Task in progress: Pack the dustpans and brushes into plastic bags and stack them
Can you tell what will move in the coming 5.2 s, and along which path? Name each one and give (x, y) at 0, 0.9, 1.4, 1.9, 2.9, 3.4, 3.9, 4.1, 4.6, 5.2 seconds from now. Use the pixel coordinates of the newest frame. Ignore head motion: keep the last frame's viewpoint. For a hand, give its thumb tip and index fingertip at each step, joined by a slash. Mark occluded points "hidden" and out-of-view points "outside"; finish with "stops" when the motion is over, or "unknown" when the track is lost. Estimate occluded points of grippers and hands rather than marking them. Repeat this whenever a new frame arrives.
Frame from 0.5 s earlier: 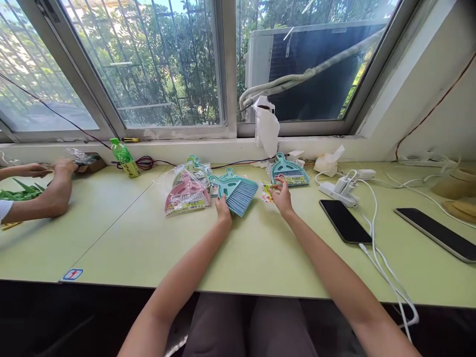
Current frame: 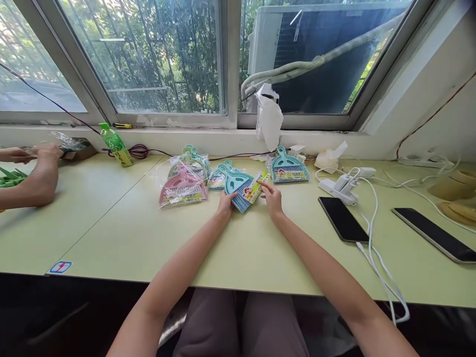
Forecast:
teal dustpan and brush set: (239, 185) (236, 185) (235, 186) (235, 184) (243, 182) (243, 181) (245, 180) (248, 179) (246, 179) (250, 182)
clear plastic bag: (169, 173) (169, 173) (169, 173) (169, 173) (169, 173) (169, 173) (169, 173) (169, 173) (169, 173) (194, 174)
left hand: (239, 192)/(233, 187) (234, 187)/(229, 186) (230, 186)/(228, 186) (238, 192)/(231, 186) (247, 196)/(236, 185) (248, 195)/(236, 185) (250, 195)/(237, 179) (252, 197)/(240, 181) (203, 178)/(197, 168) (210, 187)/(212, 185)
right hand: (263, 188)/(258, 181) (259, 189)/(255, 180) (261, 185)/(255, 175) (248, 199)/(244, 189) (258, 188)/(256, 184) (254, 190)/(255, 184) (254, 190)/(257, 185) stops

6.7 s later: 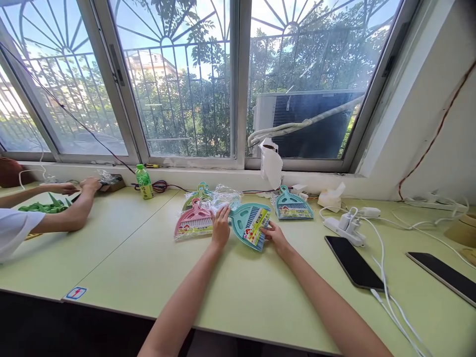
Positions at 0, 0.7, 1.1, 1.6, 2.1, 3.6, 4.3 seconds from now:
left hand: (224, 221)/(233, 207) (224, 213)/(219, 199) (221, 217)/(222, 207) (219, 218)/(220, 217) (217, 220)/(220, 222) (213, 210)/(213, 212) unknown

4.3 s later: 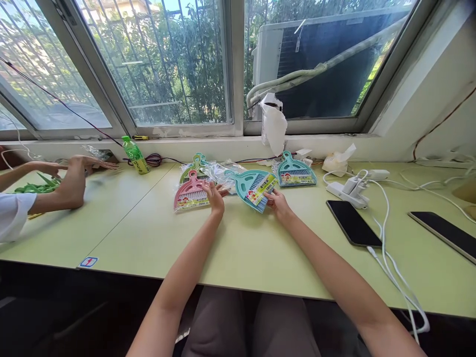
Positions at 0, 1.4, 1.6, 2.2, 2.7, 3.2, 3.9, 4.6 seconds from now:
clear plastic bag: hidden (243, 177) (247, 177) (252, 179) (252, 180) (255, 181) stops

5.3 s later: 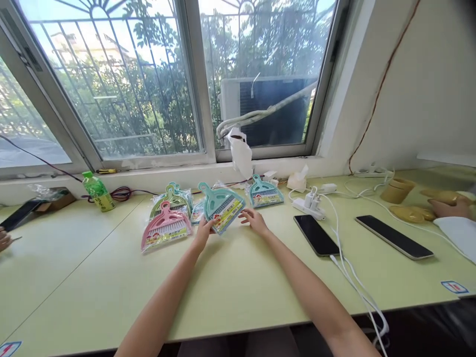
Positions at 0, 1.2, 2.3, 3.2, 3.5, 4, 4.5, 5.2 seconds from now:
teal dustpan and brush set: (222, 206) (221, 218) (233, 213) (230, 211) (234, 209) (234, 206) (228, 213) (215, 209)
yellow printed label card: (227, 214) (226, 223) (235, 221) (231, 222) (234, 220) (234, 216) (227, 222) (217, 218)
clear plastic bag: (222, 205) (221, 218) (233, 213) (230, 211) (234, 209) (234, 206) (228, 213) (215, 209)
right hand: (244, 213)/(240, 212) (242, 210)/(236, 213) (251, 214)/(255, 202) (242, 222)/(244, 213) (245, 218)/(248, 211) (245, 216)/(249, 210) (238, 220)/(243, 213) (230, 213)/(233, 207)

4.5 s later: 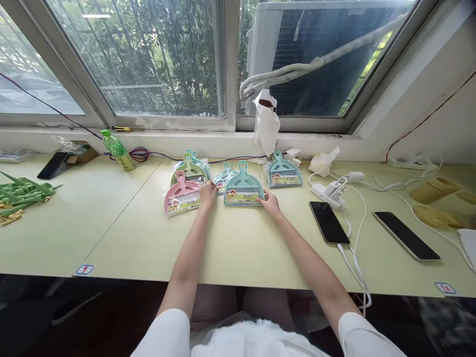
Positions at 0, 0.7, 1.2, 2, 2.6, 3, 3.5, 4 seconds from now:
teal dustpan and brush set: (244, 188) (231, 183) (233, 182) (234, 175) (234, 174) (234, 174) stops
yellow printed label card: (242, 197) (233, 191) (235, 190) (236, 182) (237, 181) (234, 180) stops
clear plastic bag: (244, 188) (231, 183) (233, 182) (234, 175) (234, 174) (234, 174) stops
left hand: (218, 187)/(215, 185) (222, 183)/(212, 175) (223, 189)/(220, 179) (221, 181)/(222, 174) (224, 178)/(224, 171) (240, 182)/(241, 182) (238, 182)/(240, 181) (237, 183)/(241, 177)
right hand: (254, 198)/(258, 190) (245, 189)/(248, 182) (249, 187)/(251, 182) (249, 180)/(252, 176) (250, 178)/(253, 172) (251, 178)/(255, 173) (248, 177)/(246, 173) (246, 182)/(241, 177)

